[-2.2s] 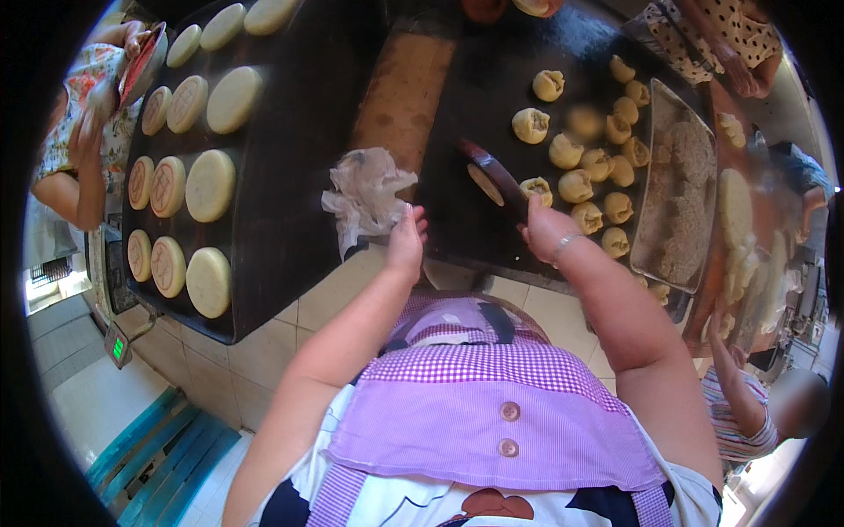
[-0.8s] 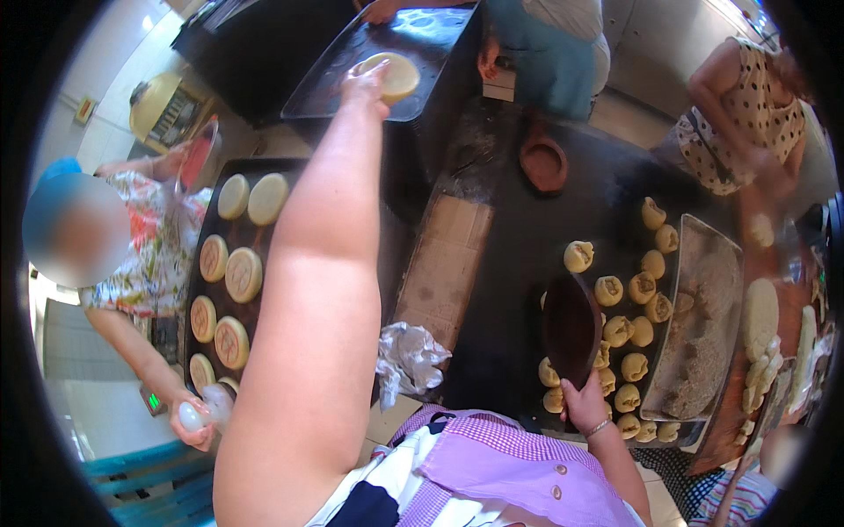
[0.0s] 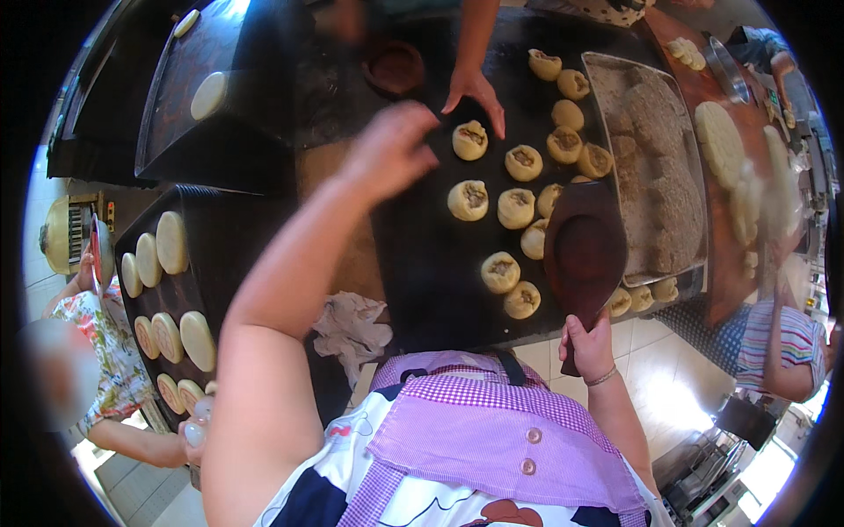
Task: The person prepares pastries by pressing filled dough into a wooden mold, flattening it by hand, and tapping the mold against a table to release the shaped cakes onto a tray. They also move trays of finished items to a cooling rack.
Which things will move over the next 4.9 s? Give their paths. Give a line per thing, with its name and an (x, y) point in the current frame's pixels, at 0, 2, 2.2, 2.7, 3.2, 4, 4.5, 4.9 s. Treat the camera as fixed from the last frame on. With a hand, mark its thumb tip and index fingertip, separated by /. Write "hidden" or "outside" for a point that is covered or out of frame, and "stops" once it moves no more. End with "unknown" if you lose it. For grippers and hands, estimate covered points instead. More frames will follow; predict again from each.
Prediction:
dark wooden pastry mold: (585, 248) (449, 306) (454, 312) (443, 308) (444, 313) (453, 316) (442, 282) (426, 244)
filled dough pastry: (468, 200) hidden (452, 310) (451, 310) (439, 310) (453, 311) (429, 276) (422, 241)
left hand: (412, 148)/(409, 105) (488, 304)/(475, 267) (465, 274)/(453, 243) (469, 321)/(467, 310) (492, 307)/(481, 268) (474, 313)/(468, 278) (399, 335)/(375, 312) (400, 320)/(415, 307)
right hand: (569, 317)/(578, 304) (455, 341)/(448, 360) (457, 342)/(455, 361) (456, 345)/(458, 363) (457, 344)/(460, 364) (456, 345)/(460, 363) (487, 337)/(496, 312) (495, 279)/(500, 262)

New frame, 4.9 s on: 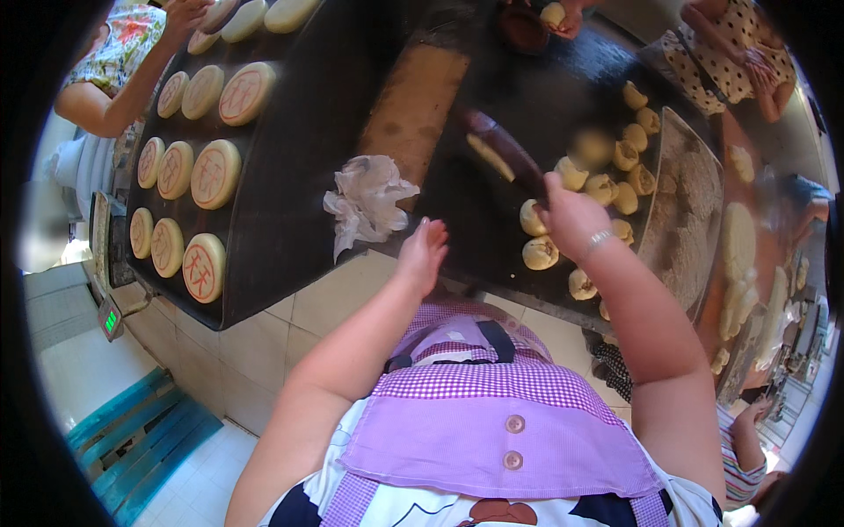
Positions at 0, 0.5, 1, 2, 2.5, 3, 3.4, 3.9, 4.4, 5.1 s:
dark wooden pastry mold: (502, 150) (514, 177) (534, 183) (524, 209) (603, 308) (555, 272) (497, 226) (472, 241) (465, 246) (462, 244)
filled dough pastry: (491, 157) (480, 200) outside outside outside stops
filled dough pastry: (571, 171) (571, 171) (571, 171) (571, 171) (567, 183) (440, 201) (424, 203) hidden hidden hidden
left hand: (425, 219)/(440, 221) (448, 172)/(480, 178) outside outside (553, 201)/(576, 169) (437, 222)/(449, 196) (434, 199)/(432, 191) (490, 257)/(500, 252) (501, 253)/(516, 223) (505, 232)/(510, 208)
right hand: (544, 211)/(554, 199) (540, 227)/(556, 216) (536, 236)/(555, 232) (515, 259)/(531, 262) (562, 348)/(570, 347) (536, 330)/(542, 322) (487, 281)/(490, 279) (458, 284)/(444, 304) (453, 281)/(439, 296) (452, 285)/(453, 307)

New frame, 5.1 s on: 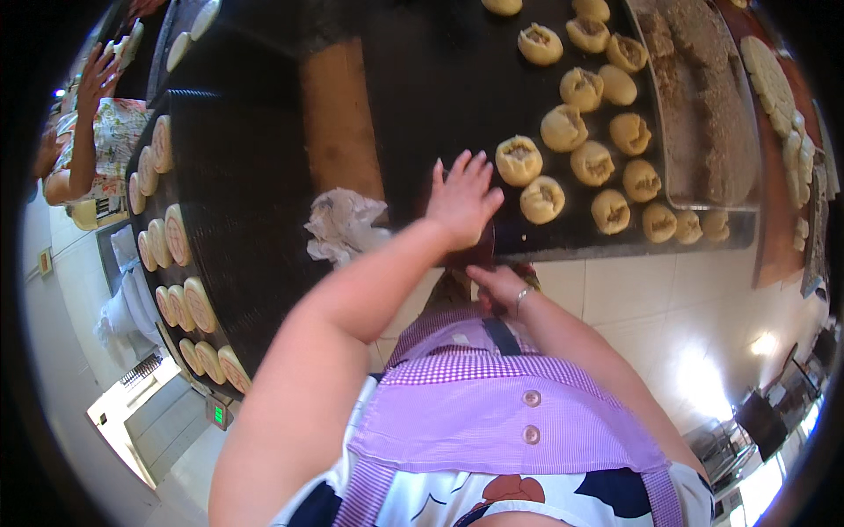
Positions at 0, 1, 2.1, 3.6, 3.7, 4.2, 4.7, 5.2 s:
dark wooden pastry mold: (462, 221) (467, 234) (454, 188) (514, 138) (509, 131) (556, 128) (668, 217) (542, 220)
filled dough pastry: hidden (470, 232) (447, 196) outside outside outside stops
filled dough pastry: (518, 159) (518, 159) (518, 159) (518, 159) (518, 159) (518, 159) (528, 163) (434, 191)
left hand: (494, 192)/(490, 162) (479, 230)/(481, 186) (404, 238)/(426, 230) outside outside outside (537, 184)/(532, 140) (451, 193)/(445, 171)
right hand: (468, 268)/(479, 289) (473, 273)/(483, 287) (510, 239)/(522, 211) (525, 214)/(553, 188) (520, 208)/(545, 189) (549, 208)/(566, 201) (638, 287)/(641, 281) (541, 307)/(548, 290)

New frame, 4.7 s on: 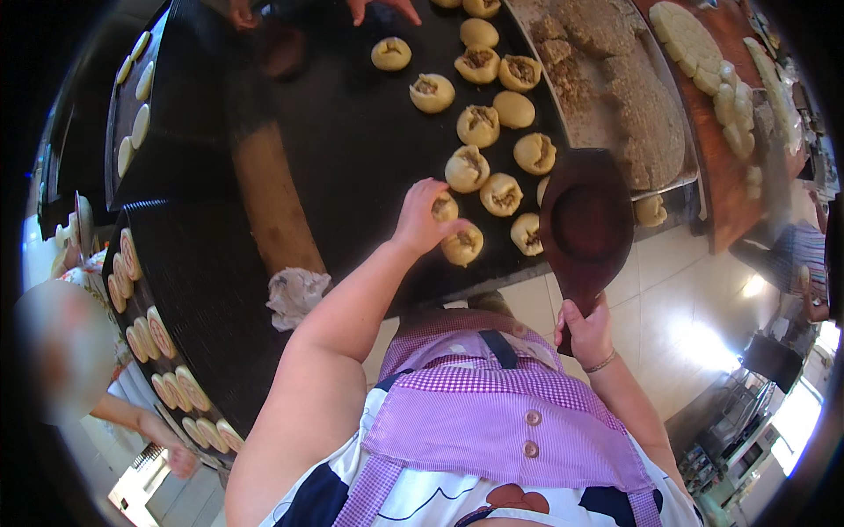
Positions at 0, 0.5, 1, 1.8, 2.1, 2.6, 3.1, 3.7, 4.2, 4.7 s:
dark wooden pastry mold: (585, 224) (463, 261) (423, 250) (408, 264) (403, 266) (407, 260) (410, 266) (409, 280) (410, 276) (413, 271)
filled dough pastry: (443, 208) (365, 256) (361, 272) (411, 267) (411, 270) (417, 270) (413, 274) (409, 279) (412, 273) (415, 266)
left hand: (458, 224)/(444, 185) (381, 253)/(370, 235) (355, 252)/(359, 248) (438, 278)/(424, 243) (426, 273)/(420, 259) (423, 272)/(427, 258) (441, 263)/(438, 231) (422, 231)/(423, 201) (435, 254)/(433, 221) (428, 265)/(417, 230)
right hand: (567, 299)/(573, 291) (480, 338)/(486, 321) (438, 287)/(442, 306) (422, 299)/(423, 321) (420, 303)/(421, 323) (418, 304)/(422, 321) (419, 300)/(417, 321) (412, 303)/(419, 324) (416, 305)/(429, 328) (417, 304)/(428, 327)

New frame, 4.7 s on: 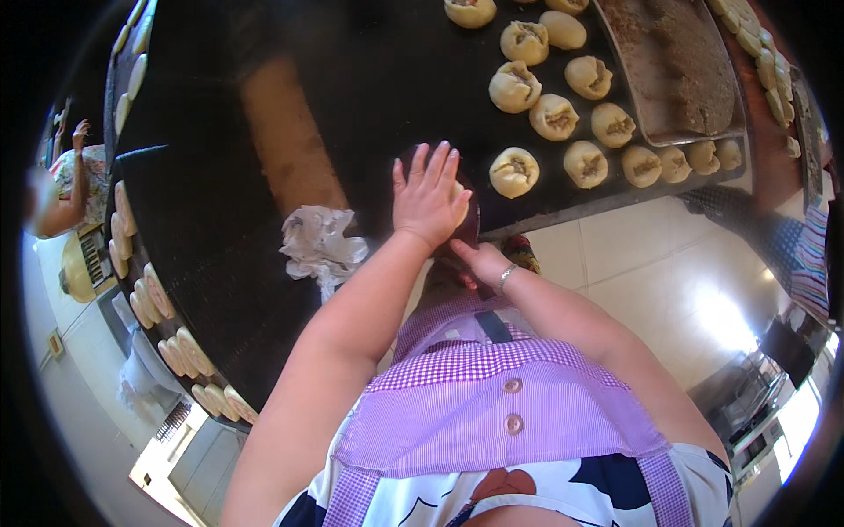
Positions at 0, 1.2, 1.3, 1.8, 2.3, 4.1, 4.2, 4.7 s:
dark wooden pastry mold: (444, 211) (396, 101) (438, 147) (453, 138) (479, 136) (656, 229) (631, 224) (469, 213)
filled dough pastry: (450, 202) (399, 111) (443, 161) (372, 180) (115, 97) (103, 152) (103, 152) hidden
filled dough pastry: (514, 171) (514, 171) (514, 171) (514, 171) (514, 171) (525, 174) (521, 162) (381, 216)
left hand: (464, 202)/(451, 161) (381, 214)/(425, 197) (392, 192)/(442, 174) (326, 182)/(348, 158) (125, 101)/(129, 101) (541, 196)/(532, 151) (526, 168)/(517, 148) (394, 210)/(389, 207)
right hand: (449, 248)/(461, 275) (485, 170)/(500, 142) (507, 172)/(517, 147) (514, 173)/(525, 147) (520, 187)/(535, 160) (630, 298)/(637, 289) (614, 299)/(620, 287) (493, 248)/(494, 280)

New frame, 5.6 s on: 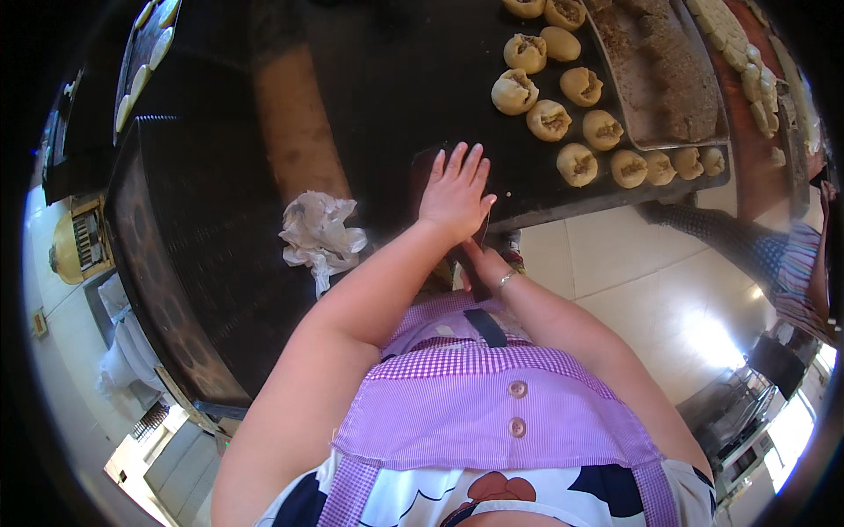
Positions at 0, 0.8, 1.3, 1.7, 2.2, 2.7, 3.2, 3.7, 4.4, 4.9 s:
dark wooden pastry mold: (450, 195) (456, 209) (449, 200) (428, 142) (450, 181) (472, 170) (470, 169) (489, 170) (683, 255) (523, 203)
filled dough pastry: hidden (461, 209) (457, 194) (417, 158) (451, 200) (287, 341) (230, 401) (236, 395) stops
filled dough pastry: hidden hidden (594, 204) (594, 204) (594, 204) (594, 204) (594, 204) (594, 204) (611, 206) hidden
left hand: (491, 194)/(485, 155) (489, 174)/(487, 139) (473, 189)/(462, 146) (359, 216)/(346, 200) (399, 207)/(450, 189) (269, 325)/(275, 285) (221, 380)/(222, 360) (280, 342)/(259, 328) (585, 222)/(590, 186) (459, 204)/(447, 183)
right hand: (462, 236)/(458, 261) (449, 256)/(461, 269) (451, 259)/(462, 267) (489, 225)/(506, 195) (515, 216)/(527, 198) (523, 215)/(532, 190) (527, 209)/(533, 182) (524, 238)/(542, 208) (651, 312)/(661, 299) (533, 257)/(535, 264)

